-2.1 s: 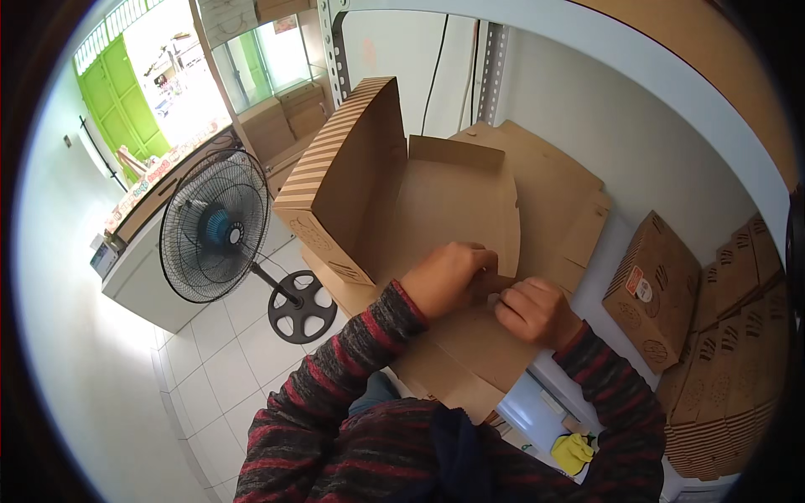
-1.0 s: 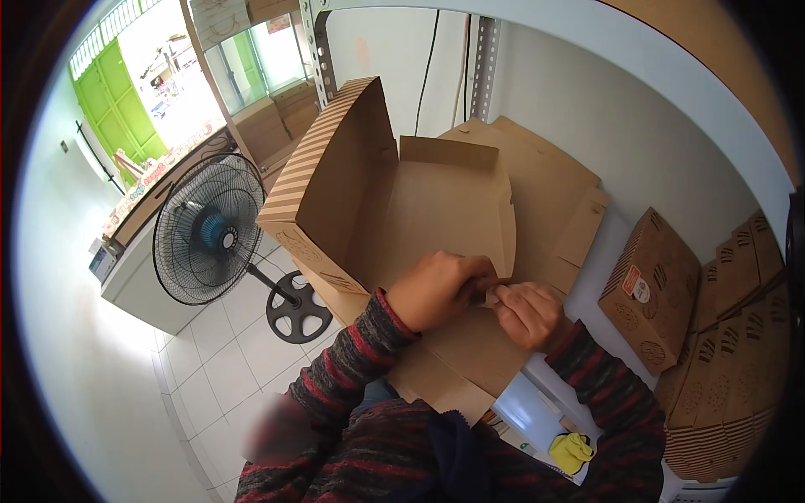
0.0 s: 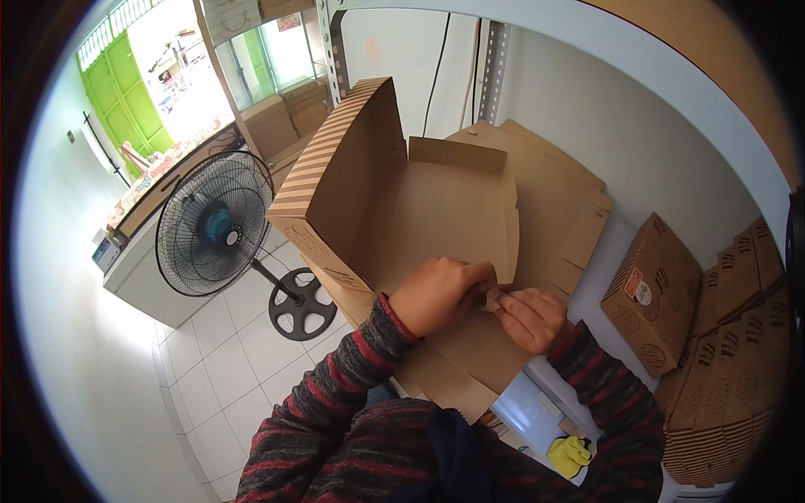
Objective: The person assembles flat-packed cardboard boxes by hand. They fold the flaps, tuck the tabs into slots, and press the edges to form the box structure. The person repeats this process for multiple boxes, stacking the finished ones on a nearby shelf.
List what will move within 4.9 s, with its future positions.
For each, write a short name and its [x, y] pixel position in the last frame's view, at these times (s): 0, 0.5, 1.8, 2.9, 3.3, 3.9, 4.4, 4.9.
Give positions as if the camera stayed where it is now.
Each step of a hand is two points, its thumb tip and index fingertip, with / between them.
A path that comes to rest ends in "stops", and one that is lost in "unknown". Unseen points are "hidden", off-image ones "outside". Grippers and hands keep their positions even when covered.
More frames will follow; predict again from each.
donut-print cardboard box: [396, 207] [397, 207] [392, 205] [412, 182] [463, 196] [485, 218] [489, 221] [466, 232]
left hand: [472, 289]/[486, 283] [472, 290]/[488, 284] [469, 301]/[482, 293] [437, 272]/[435, 239] [341, 211]/[335, 200] [414, 314]/[360, 281] [446, 408]/[469, 372] [353, 220]/[343, 181]
right hand: [502, 310]/[506, 310] [502, 310]/[506, 308] [499, 299]/[502, 293] [529, 275]/[533, 270] [641, 215]/[639, 204] [613, 207]/[648, 158] [579, 253]/[587, 210] [584, 243]/[579, 203]

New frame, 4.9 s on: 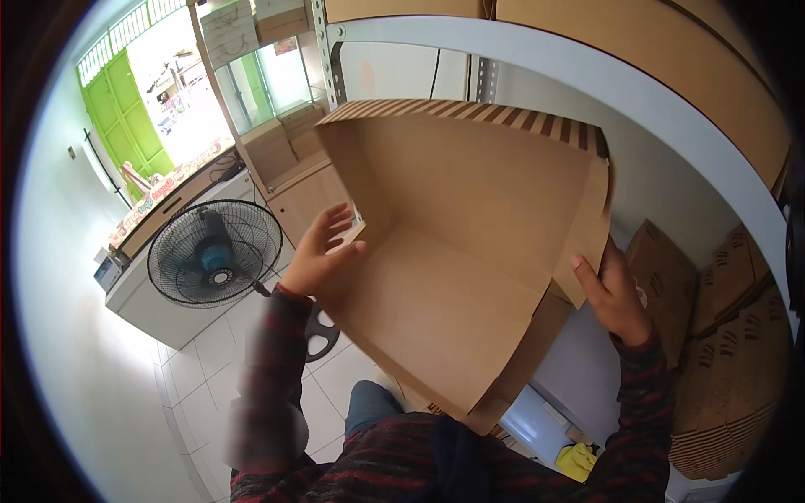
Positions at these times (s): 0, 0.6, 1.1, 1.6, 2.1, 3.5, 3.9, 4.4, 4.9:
donut-print cardboard box: [465, 251] [451, 255] [450, 260] [452, 273] [457, 303] [441, 240] [435, 258] [441, 254] [452, 247]
left hand: [357, 243]/[346, 206] [352, 230]/[358, 224] [350, 244]/[353, 231] [341, 246]/[346, 235] [363, 268]/[360, 232] [405, 310]/[350, 266] [498, 355]/[413, 296] [483, 350]/[406, 294] [487, 348]/[424, 284]
right hand: [578, 256]/[571, 218] [552, 247]/[555, 245] [554, 243]/[551, 244] [555, 250]/[553, 242] [554, 272]/[545, 236] [538, 299]/[542, 246] [501, 345]/[515, 287] [502, 335]/[522, 279] [492, 338]/[519, 289]

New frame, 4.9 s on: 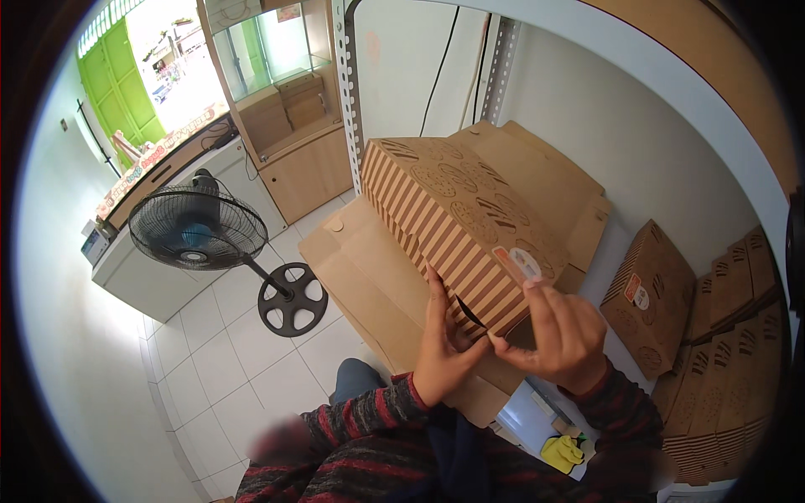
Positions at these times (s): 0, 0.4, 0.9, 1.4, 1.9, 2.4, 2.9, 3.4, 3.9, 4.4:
donut-print cardboard box: [463, 229] [479, 235] [472, 239] [433, 178] [434, 215] [425, 232] [665, 297] [672, 276] [678, 284] [677, 292]
flat cardboard box blank: [384, 283] [384, 283] [384, 283] [384, 283] [384, 283] [384, 283] [384, 283] [384, 283] [459, 230] [478, 250]
left hand: [490, 338]/[427, 266] [479, 346]/[454, 276] [441, 287]/[448, 272] [427, 288]/[427, 251] [291, 215]/[327, 195] [297, 203]/[334, 194] [287, 218]/[326, 210] [284, 218]/[307, 206] [329, 275]/[339, 251] [331, 248]/[345, 212]
right hand: [501, 329]/[534, 280] [494, 330]/[524, 286] [482, 340]/[495, 317] [523, 285]/[584, 221] [510, 296]/[536, 258] [458, 336]/[527, 287] [661, 367]/[656, 361] [628, 328]/[672, 323] [640, 325]/[675, 318] [494, 395]/[533, 395]

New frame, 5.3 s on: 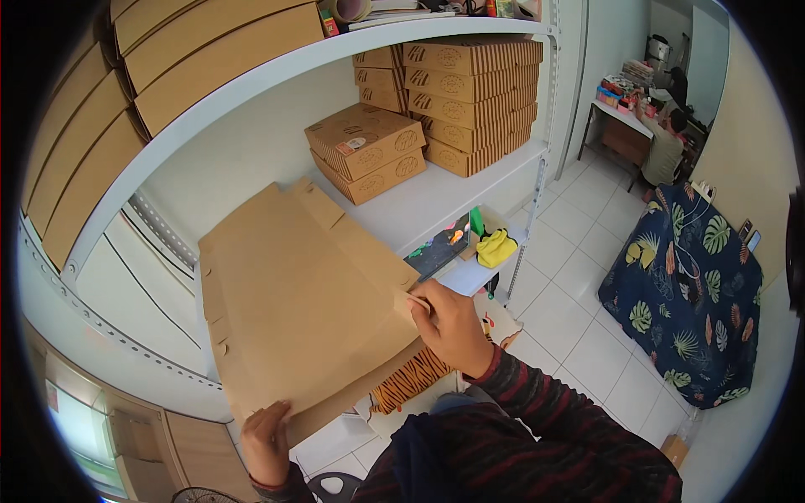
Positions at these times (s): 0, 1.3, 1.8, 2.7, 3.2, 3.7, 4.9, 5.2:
flat cardboard box blank: [302, 302] [297, 299] [296, 295] [291, 294] [236, 326] [218, 310] [236, 392] [236, 392]
left hand: [284, 420]/[284, 407] [227, 424]/[229, 412] [208, 392]/[217, 379] [232, 439]/[230, 422] [280, 442]/[245, 415] [281, 438]/[253, 408] [456, 462]/[436, 455] [450, 450]/[430, 445]
right hand: [412, 309]/[417, 298] [374, 351]/[367, 321] [365, 332]/[346, 308] [347, 313]/[385, 250] [364, 300]/[356, 258] [388, 316]/[401, 276] [154, 351]/[158, 337] [153, 341]/[166, 346]

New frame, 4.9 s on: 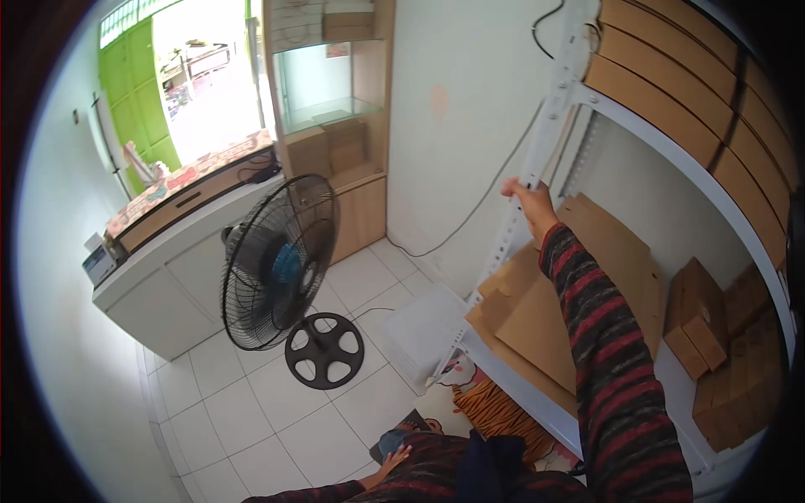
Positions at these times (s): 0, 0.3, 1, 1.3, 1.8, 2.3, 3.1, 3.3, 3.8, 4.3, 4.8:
left hand: [409, 468]/[417, 450] [423, 462]/[425, 443] [408, 488]/[409, 465] [366, 467]/[380, 451] [509, 358]/[533, 336] [543, 361]/[560, 349] [651, 418]/[672, 414] [653, 418]/[672, 413] [653, 416]/[673, 413] [653, 419]/[671, 415] [650, 429]/[672, 416]
right hand: [505, 181]/[513, 181] [509, 176]/[509, 191] [520, 176]/[520, 194] [508, 230]/[527, 203] [623, 411]/[648, 405] [591, 444]/[612, 435] outside/[492, 500] [480, 501]/[491, 491] [471, 490]/[483, 479] [473, 501]/[485, 489] outside

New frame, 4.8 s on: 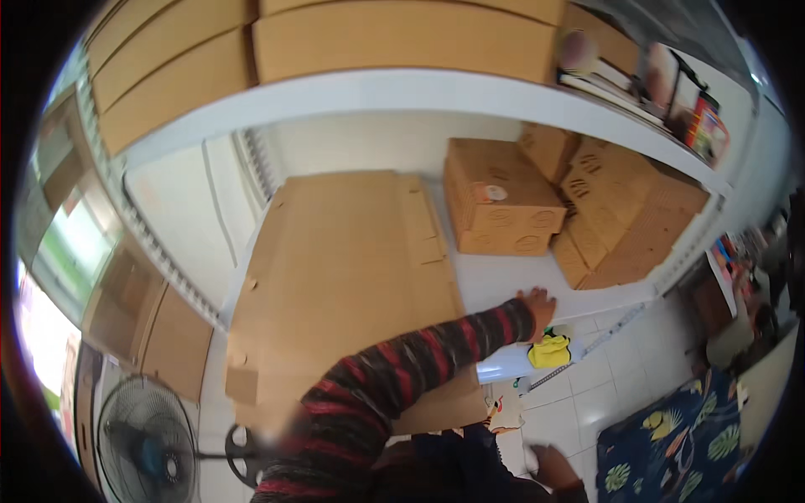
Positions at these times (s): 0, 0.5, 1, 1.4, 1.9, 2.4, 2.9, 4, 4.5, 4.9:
left hand: [540, 335]/[557, 302] [314, 378]/[318, 348] [284, 389]/[283, 377] [276, 369]/[274, 364] [330, 380]/[327, 363] [328, 361]/[324, 357] [386, 365]/[389, 359] [404, 363]/[391, 360] [408, 379]/[384, 355] [384, 397]/[331, 368]
right hand: [526, 468]/[524, 448] [467, 360]/[483, 341] [464, 338]/[474, 320] [436, 386]/[458, 338] [434, 339]/[442, 331] [420, 327]/[426, 313] [415, 345]/[395, 318] [418, 354]/[412, 350] [419, 364]/[398, 346] [433, 354]/[433, 343]

